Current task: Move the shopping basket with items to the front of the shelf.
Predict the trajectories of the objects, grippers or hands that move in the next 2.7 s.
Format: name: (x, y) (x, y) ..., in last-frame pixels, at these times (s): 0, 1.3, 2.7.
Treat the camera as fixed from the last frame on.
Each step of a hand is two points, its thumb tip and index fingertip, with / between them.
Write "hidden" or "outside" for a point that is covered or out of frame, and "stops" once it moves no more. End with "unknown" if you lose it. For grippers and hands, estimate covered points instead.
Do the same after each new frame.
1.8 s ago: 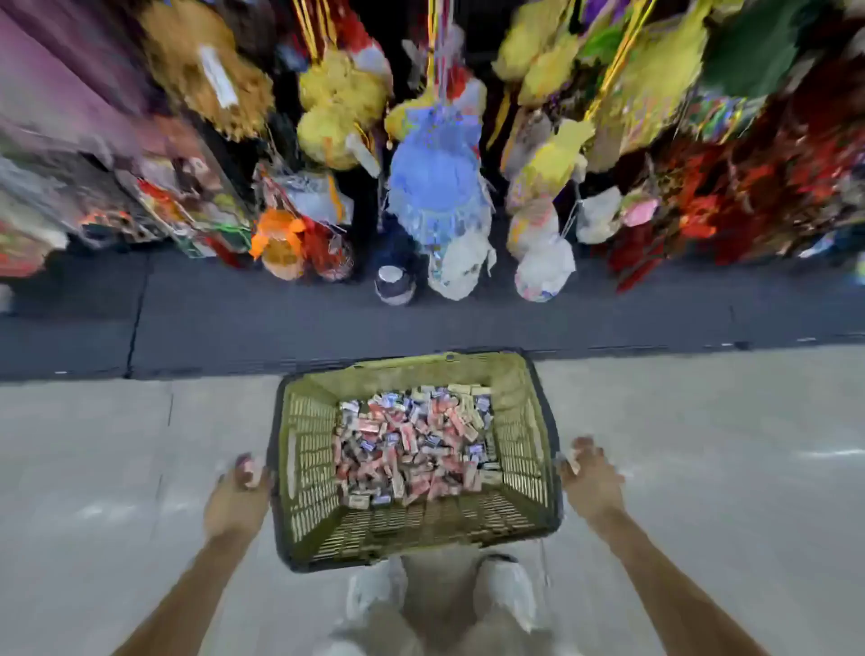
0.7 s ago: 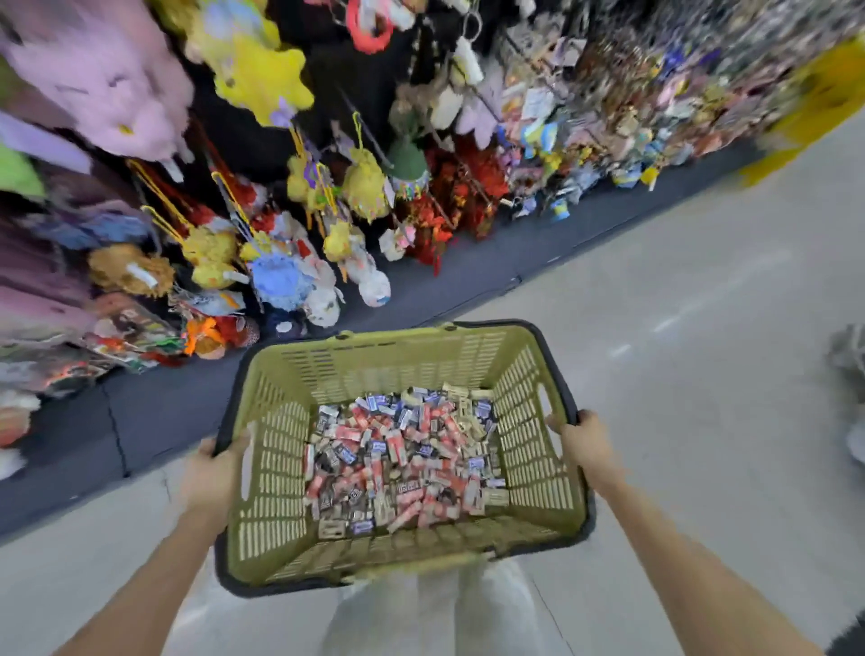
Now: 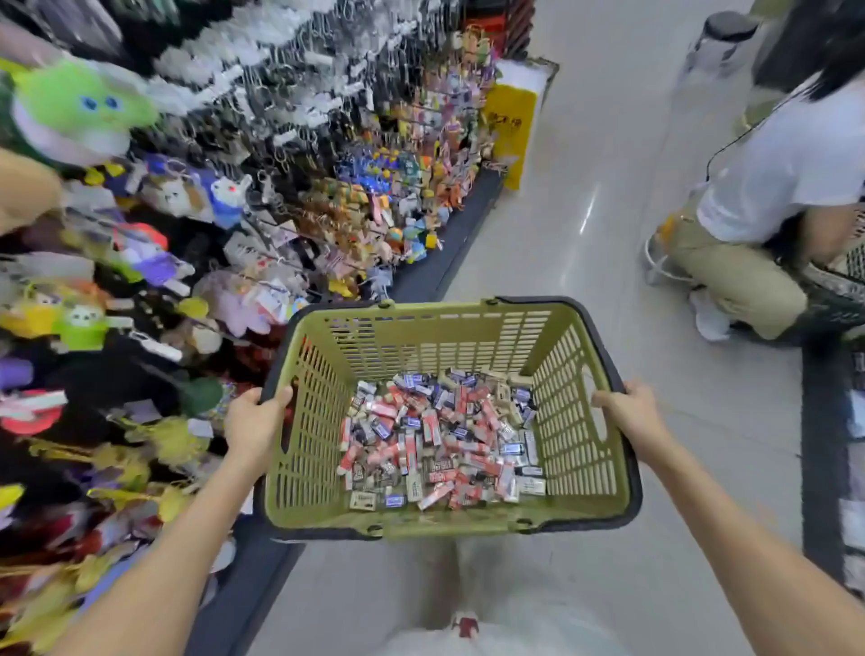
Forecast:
olive green shopping basket with erasers: (446, 422) (634, 44) outside
left hand: (289, 390)/(288, 399) (559, 16)/(553, 19) outside
right hand: (593, 405)/(605, 404) (722, 47)/(723, 44) outside

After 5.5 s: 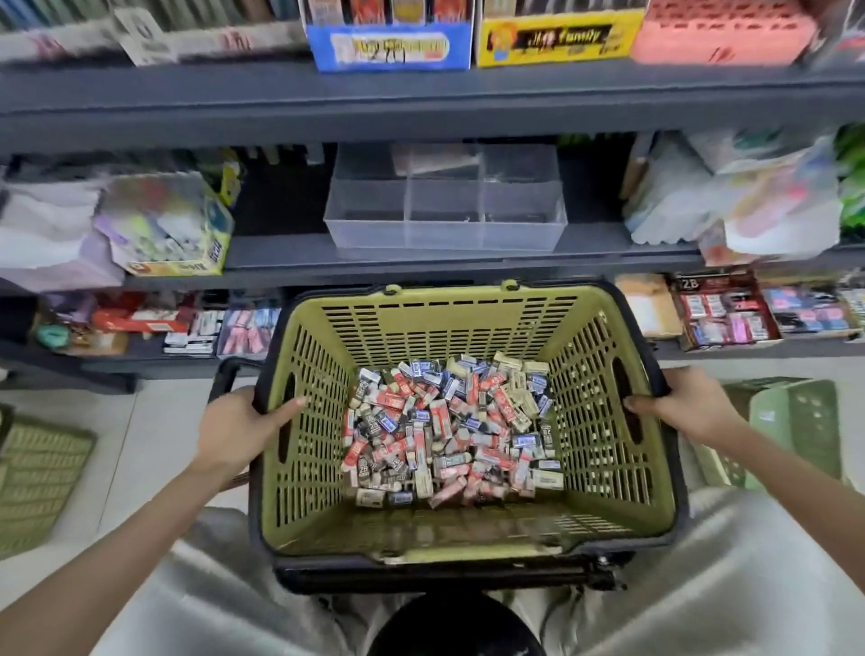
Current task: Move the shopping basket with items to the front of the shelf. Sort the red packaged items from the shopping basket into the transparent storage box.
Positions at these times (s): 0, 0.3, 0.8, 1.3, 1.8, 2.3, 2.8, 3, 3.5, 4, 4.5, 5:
red packaged eraser: hidden hidden hidden hidden hidden hidden hidden hidden hidden hidden (433, 421) (419, 398)
left hand: (303, 395)/(276, 415) (304, 378)/(268, 392) (323, 379)/(302, 356) (338, 385)/(325, 370) (417, 368)/(420, 369) (445, 378)/(443, 378) (428, 366)/(427, 374) (438, 384)/(438, 388) (443, 402)/(437, 400) (461, 396)/(451, 375) (449, 398)/(447, 387) (429, 370)/(426, 363)
right hand: (621, 404)/(643, 411) (609, 391)/(625, 400) (544, 381)/(557, 366) (424, 432)/(438, 395) (431, 423)/(428, 399) (424, 405)/(418, 369) (473, 463)/(469, 405) (471, 456)/(468, 404) (465, 462)/(456, 424) (433, 420)/(439, 366) (457, 400)/(445, 388) (452, 365)/(446, 361)

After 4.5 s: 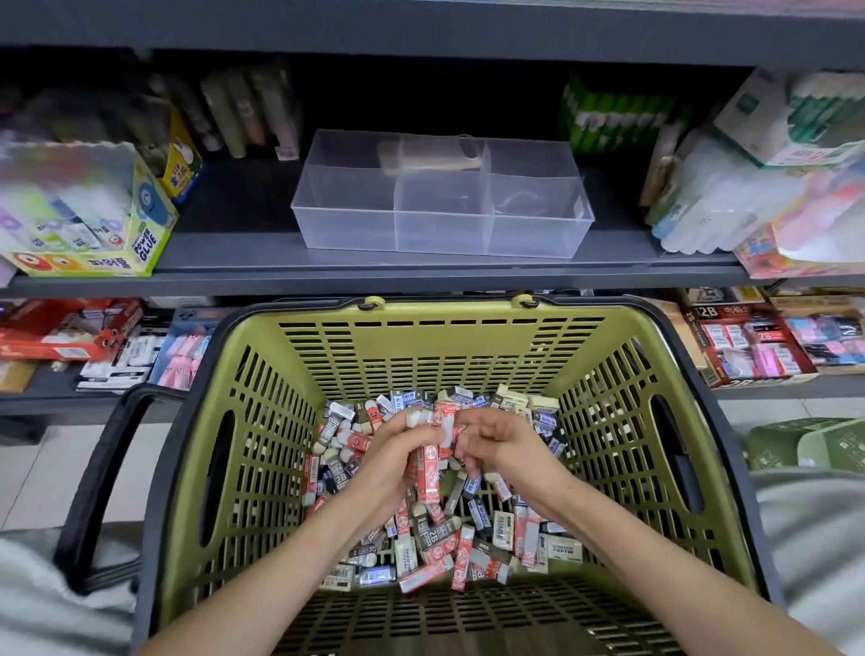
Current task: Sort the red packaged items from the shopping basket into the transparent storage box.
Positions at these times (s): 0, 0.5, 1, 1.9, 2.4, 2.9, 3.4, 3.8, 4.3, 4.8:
transparent divided storage box: (442, 196) (442, 196) (444, 197) (464, 238) (466, 247) stops
red packaged eraser: (447, 426) (468, 404) (463, 188) (430, 196) (421, 217) (421, 234) (419, 230) (417, 227) stops
red packaged eraser: hidden (418, 384) (266, 154) (284, 184) (284, 186) (287, 185) (328, 162) (369, 201) (452, 181) (431, 233)
red packaged eraser: (428, 473) (410, 441) (292, 219) (295, 245) (294, 252) (291, 248) (300, 229) (312, 231) (322, 244) (338, 229)
left hand: (451, 440)/(447, 425) (425, 401)/(420, 392) (281, 166)/(275, 178) (301, 195)/(286, 195) (301, 202)/(289, 200) (301, 198)/(289, 196) (340, 144)/(342, 187) (330, 141)/(345, 193) (333, 163)/(338, 201) (331, 140)/(332, 199)
right hand: (460, 443)/(445, 427) (458, 391)/(451, 386) (458, 178)/(458, 196) (424, 196)/(452, 198) (421, 212)/(427, 224) (421, 216)/(432, 243) (331, 170)/(320, 152) (400, 229)/(383, 186) (452, 200)/(451, 199) (431, 228)/(450, 225)

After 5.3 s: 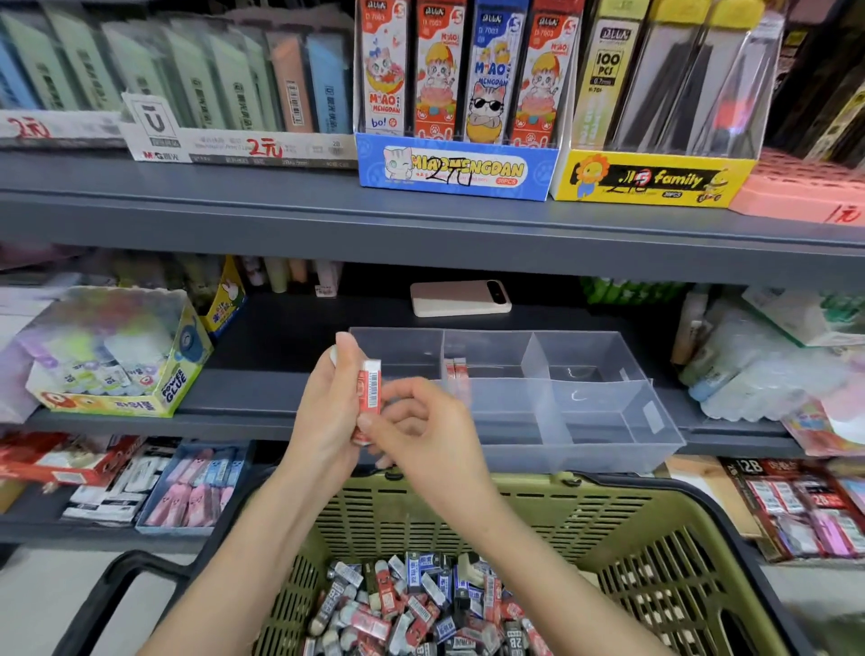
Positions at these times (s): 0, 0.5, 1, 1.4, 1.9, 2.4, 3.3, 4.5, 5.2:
red packaged eraser: (369, 395) (501, 366) (472, 380) (473, 383) stops
red packaged eraser: hidden (365, 393) (362, 375) (365, 375) (370, 375) (441, 340) (489, 383) stops
red packaged eraser: hidden (354, 368) (342, 357) (345, 357) (349, 358) (358, 368) (404, 364) (354, 388) (354, 388)
left hand: (345, 328)/(371, 365) (342, 331)/(380, 373) (358, 359)/(371, 341) (367, 361)/(378, 344) (373, 364)/(377, 343) (370, 356)/(385, 351) (392, 361)/(403, 346) (338, 379)/(347, 347) (380, 604)/(395, 585)
right hand: (355, 415)/(366, 402) (487, 363)/(519, 368) (488, 371)/(491, 368) (460, 356)/(462, 351) (461, 367)/(461, 374) (458, 323)/(455, 327) (473, 344)/(459, 343) (377, 354)/(369, 338) (442, 629)/(442, 599)

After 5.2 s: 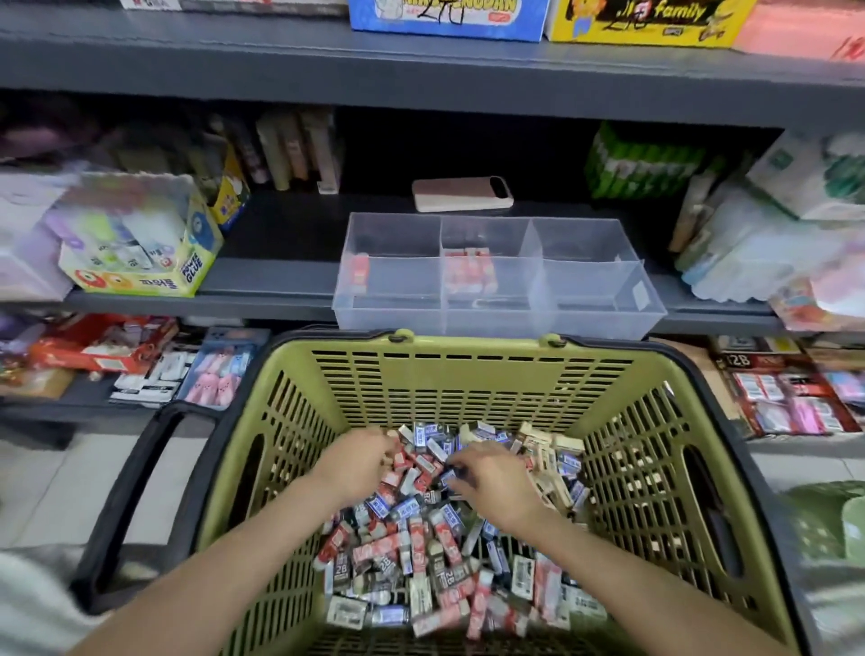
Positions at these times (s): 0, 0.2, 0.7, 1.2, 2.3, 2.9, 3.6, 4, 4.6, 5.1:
red packaged eraser: hidden hidden hidden hidden hidden hidden hidden hidden (476, 597) (470, 553)
bunch of red packaged erasers: hidden (383, 474) (385, 458) (362, 438) (329, 461) (384, 484) (392, 518) (413, 544) (393, 522) (412, 511)
left hand: (390, 457)/(402, 445) (384, 483)/(386, 462) (389, 466)/(387, 458) (392, 426)/(387, 431) (369, 456)/(366, 447) (429, 512)/(403, 510) (432, 522)/(419, 513) (451, 556)/(428, 512) (434, 513)/(430, 490) (433, 554)/(421, 508)
right hand: (443, 477)/(443, 457) (419, 481)/(433, 458) (429, 456)/(429, 455) (427, 539)/(425, 488) (393, 563)/(409, 539) (420, 521)/(416, 510) (434, 550)/(432, 537) (454, 526)/(444, 512) (465, 616)/(468, 563) (449, 574)/(449, 550)

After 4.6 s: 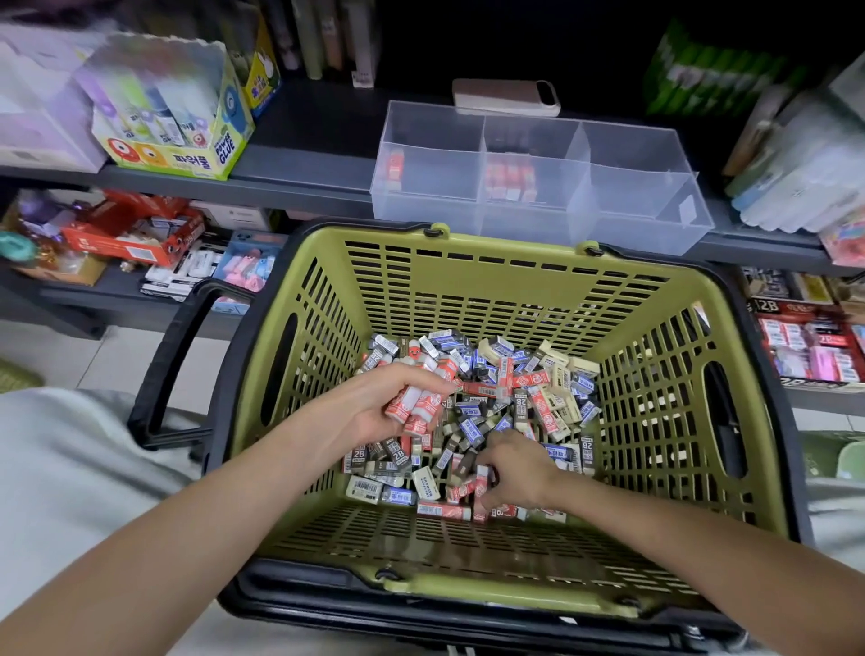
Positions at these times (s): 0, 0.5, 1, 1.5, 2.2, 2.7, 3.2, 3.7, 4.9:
red packaged eraser: (481, 491) (483, 446) (555, 221) (558, 161) (562, 161) (562, 161) (562, 161) hidden hidden
red packaged eraser: hidden (453, 443) (479, 264) (467, 122) (489, 108) (569, 125) (551, 175) hidden (555, 177)
red packaged eraser: hidden hidden (444, 272) (431, 153) (454, 144) (456, 139) (457, 129) (484, 142) (542, 171)
bunch of red packaged erasers: (416, 406) (433, 404) (419, 271) (405, 162) (427, 159) (429, 152) (430, 145) (453, 143) (451, 104)
left hand: (458, 398)/(452, 384) (450, 440)/(440, 404) (466, 286)/(446, 275) (453, 153)/(440, 135) (474, 135)/(464, 129) (485, 120)/(469, 127) (483, 110)/(471, 124) (504, 112)/(509, 133) (505, 62)/(489, 87)
right hand: (471, 502)/(476, 462) (464, 459)/(464, 441) (546, 230)/(544, 216) (548, 149)/(555, 137) (533, 84)/(522, 88) (581, 115)/(577, 94) (546, 147)/(550, 149) (491, 111)/(479, 108) (544, 133)/(545, 147)

